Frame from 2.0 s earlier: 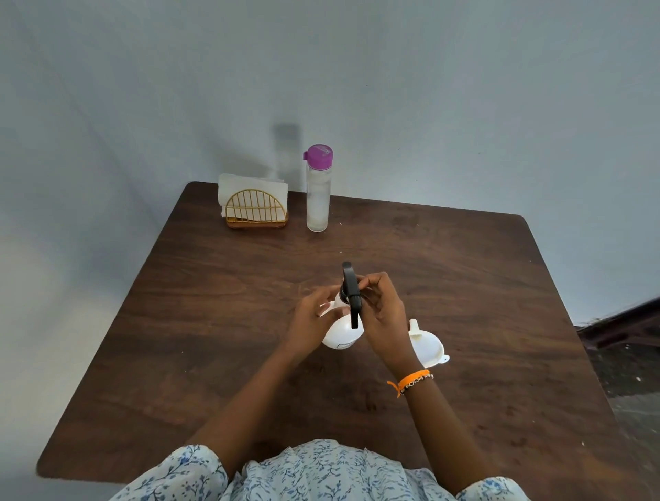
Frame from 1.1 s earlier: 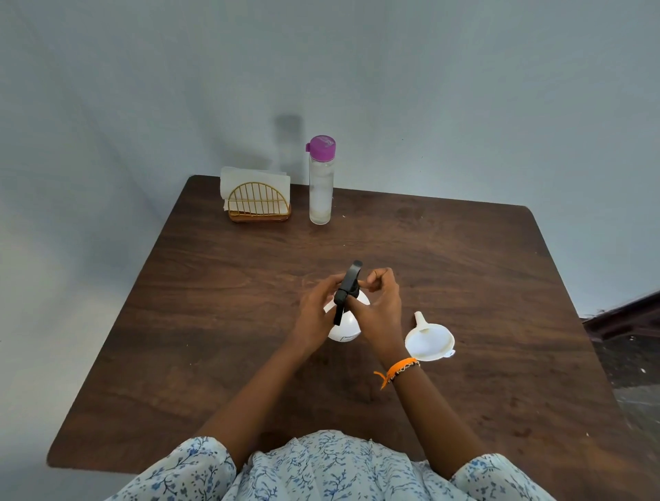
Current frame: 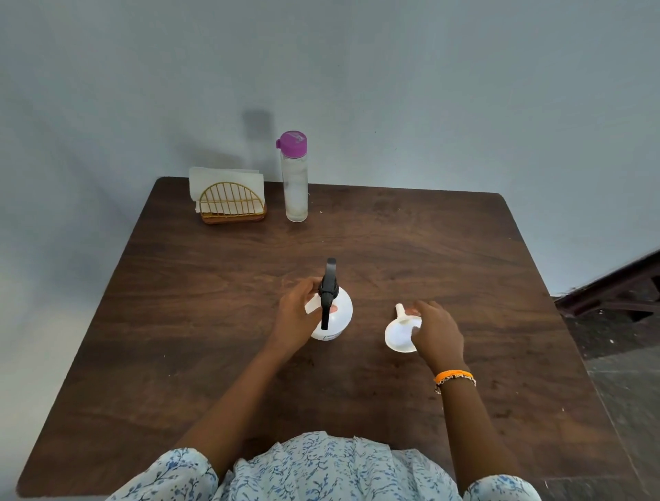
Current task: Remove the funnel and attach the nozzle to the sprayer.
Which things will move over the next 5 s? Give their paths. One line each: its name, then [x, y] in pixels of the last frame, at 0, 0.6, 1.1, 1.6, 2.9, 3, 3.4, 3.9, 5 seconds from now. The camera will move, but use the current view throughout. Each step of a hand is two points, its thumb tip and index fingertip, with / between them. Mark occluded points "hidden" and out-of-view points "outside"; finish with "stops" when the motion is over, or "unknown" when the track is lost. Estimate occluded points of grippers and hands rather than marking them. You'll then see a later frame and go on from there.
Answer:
white plastic spray bottle: [330, 315] [326, 307] [324, 301] [324, 299] [329, 318] stops
black trigger spray nozzle: [328, 289] [329, 296] [332, 305] [331, 300] [326, 281] [328, 281] [330, 286] [325, 286] [322, 283]
white plastic funnel: [403, 333] [353, 236] [334, 207] [329, 210] stops
right hand: [423, 329]/[409, 308] [374, 233]/[363, 225] [354, 206]/[341, 198] [349, 221]/[351, 203] [324, 294]/[335, 283] [325, 293]/[334, 282] [327, 296]/[324, 279] [315, 302]/[322, 279] [318, 297]/[314, 273]

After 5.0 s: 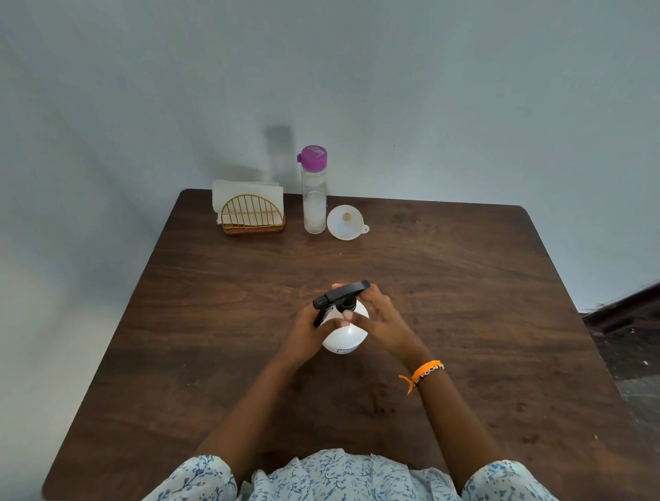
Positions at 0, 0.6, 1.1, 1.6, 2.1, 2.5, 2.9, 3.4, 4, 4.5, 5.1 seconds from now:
white plastic spray bottle: [344, 331] [343, 331] [343, 332] [340, 330] [340, 325] [348, 356] [340, 377] [303, 393] [396, 395] [412, 351] [406, 213]
black trigger spray nozzle: [341, 296] [340, 297] [341, 294] [341, 288] [345, 288] [355, 286] [309, 290] [284, 316] [391, 313] [413, 268] [422, 172]
left hand: [344, 318]/[344, 297] [348, 320]/[344, 300] [342, 318]/[346, 304] [336, 315]/[341, 299] [365, 330]/[346, 289] [360, 388]/[316, 309] [335, 400]/[306, 327] [223, 375]/[197, 356] [328, 357]/[319, 333] [351, 337]/[357, 328] [360, 270]/[364, 262]
right hand: [337, 311]/[333, 286] [337, 308]/[335, 296] [338, 304]/[340, 294] [334, 296]/[335, 285] [335, 296]/[339, 291] [329, 306]/[343, 282] [291, 307]/[289, 308] [262, 321]/[269, 331] [366, 319]/[373, 326] [392, 266]/[392, 263] [405, 179]/[406, 167]

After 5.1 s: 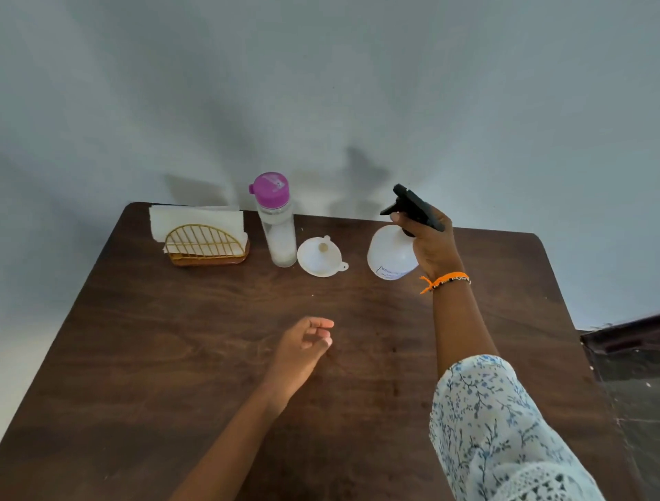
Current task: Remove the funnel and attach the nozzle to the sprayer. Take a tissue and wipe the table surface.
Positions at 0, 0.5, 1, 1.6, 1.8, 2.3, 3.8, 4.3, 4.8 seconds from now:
black trigger spray nozzle: [415, 209] [403, 204] stops
left hand: [328, 336]/[334, 323] [332, 319]/[336, 307] [271, 323]/[276, 311] [193, 294]/[194, 281] [160, 261]/[151, 248] [158, 227]/[156, 220] [168, 210]/[160, 207] [153, 206]/[161, 209] [155, 207]/[164, 207]
right hand: [391, 218]/[393, 202] [384, 229]/[398, 212] [299, 309]/[294, 303] [237, 230]/[227, 216] [232, 224]/[227, 220] [213, 210]/[214, 209] [183, 207]/[184, 189] [188, 204]/[185, 204] [189, 192]/[189, 187]

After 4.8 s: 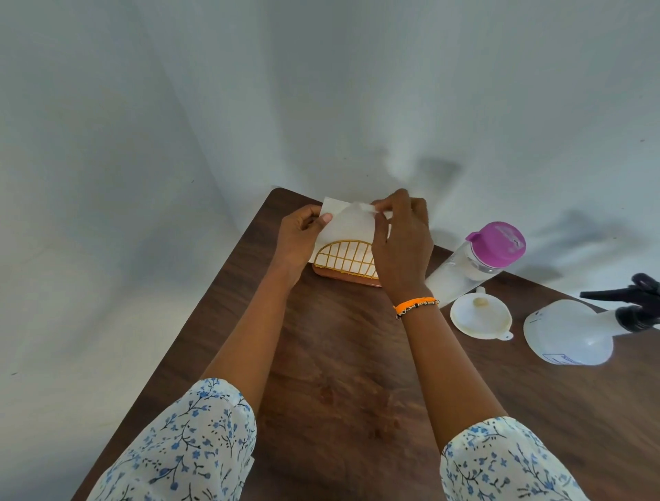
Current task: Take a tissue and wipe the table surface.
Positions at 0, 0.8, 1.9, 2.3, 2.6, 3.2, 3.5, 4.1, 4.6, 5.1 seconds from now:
white paper tissue: [354, 227] [381, 380] [322, 383] [366, 429] [358, 381] [416, 415] [435, 447] [488, 471] [474, 474] [431, 481]
left hand: [327, 211]/[332, 212] [293, 258]/[284, 243] [260, 497]/[281, 472] [256, 482]/[269, 467] [281, 489]/[294, 485] [333, 488]/[348, 488] [350, 478]/[366, 484] [416, 481]/[431, 484] [425, 475]/[446, 485] [426, 474]/[444, 482]
right hand: [382, 211]/[382, 205] [396, 416]/[377, 395] [295, 413]/[313, 362] [373, 421]/[360, 421] [375, 381]/[364, 370] [394, 431]/[383, 421] [440, 448]/[444, 428] [519, 481]/[497, 449] [481, 482]/[460, 465] outside/[424, 481]

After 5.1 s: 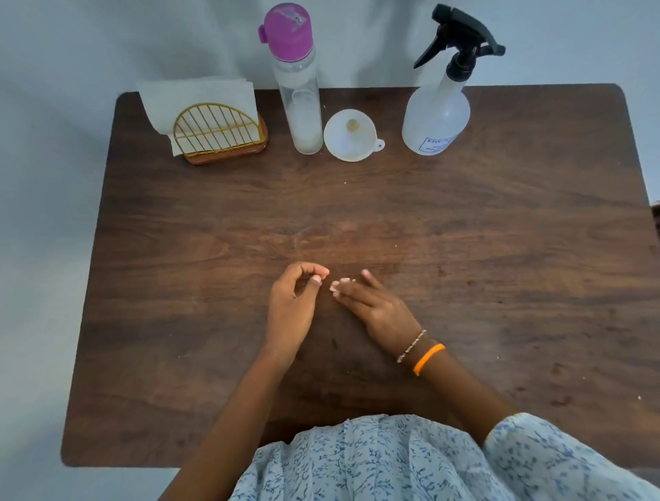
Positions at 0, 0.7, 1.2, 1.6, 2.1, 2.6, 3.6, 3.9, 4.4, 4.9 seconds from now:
white paper tissue: [340, 285] [387, 244] [343, 280] [322, 270] [284, 291] [231, 307] [409, 255] [324, 343] [326, 376] [559, 469]
left hand: [319, 276]/[329, 273] [294, 267]/[303, 261] [287, 278]/[296, 273] [250, 291]/[258, 284] [236, 295]/[242, 286] [195, 303]/[194, 291] [261, 331]/[268, 333] [285, 335]/[293, 337] [314, 357]/[326, 360] [506, 455]/[534, 478]
right hand: [353, 296]/[337, 288] [400, 244]/[383, 241] [347, 278]/[340, 276] [328, 273]/[321, 270] [304, 299]/[288, 287] [244, 358]/[239, 318] [364, 286]/[404, 253] [318, 401]/[327, 344] [329, 396]/[328, 389] [552, 472]/[565, 449]

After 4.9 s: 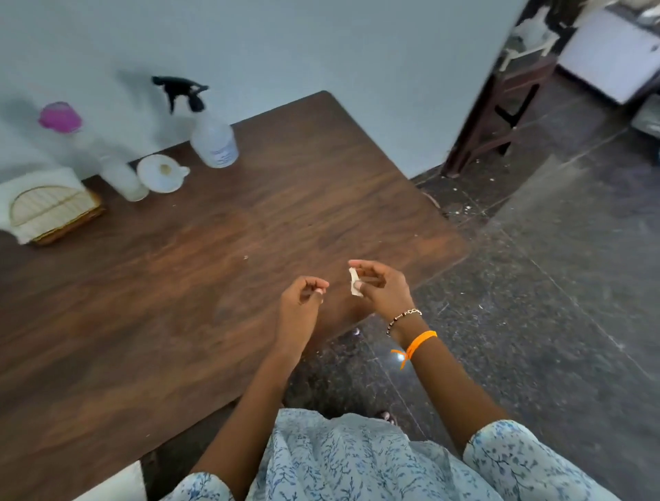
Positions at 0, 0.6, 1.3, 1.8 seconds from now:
white paper tissue: [356, 281] [489, 200] [465, 155] [442, 190]
left hand: [320, 291]/[330, 287] [465, 194]/[474, 190] [456, 141]/[461, 139] [431, 185]/[435, 183]
right hand: [356, 287]/[348, 266] [489, 202]/[487, 188] [464, 155]/[462, 155] [441, 190]/[441, 191]

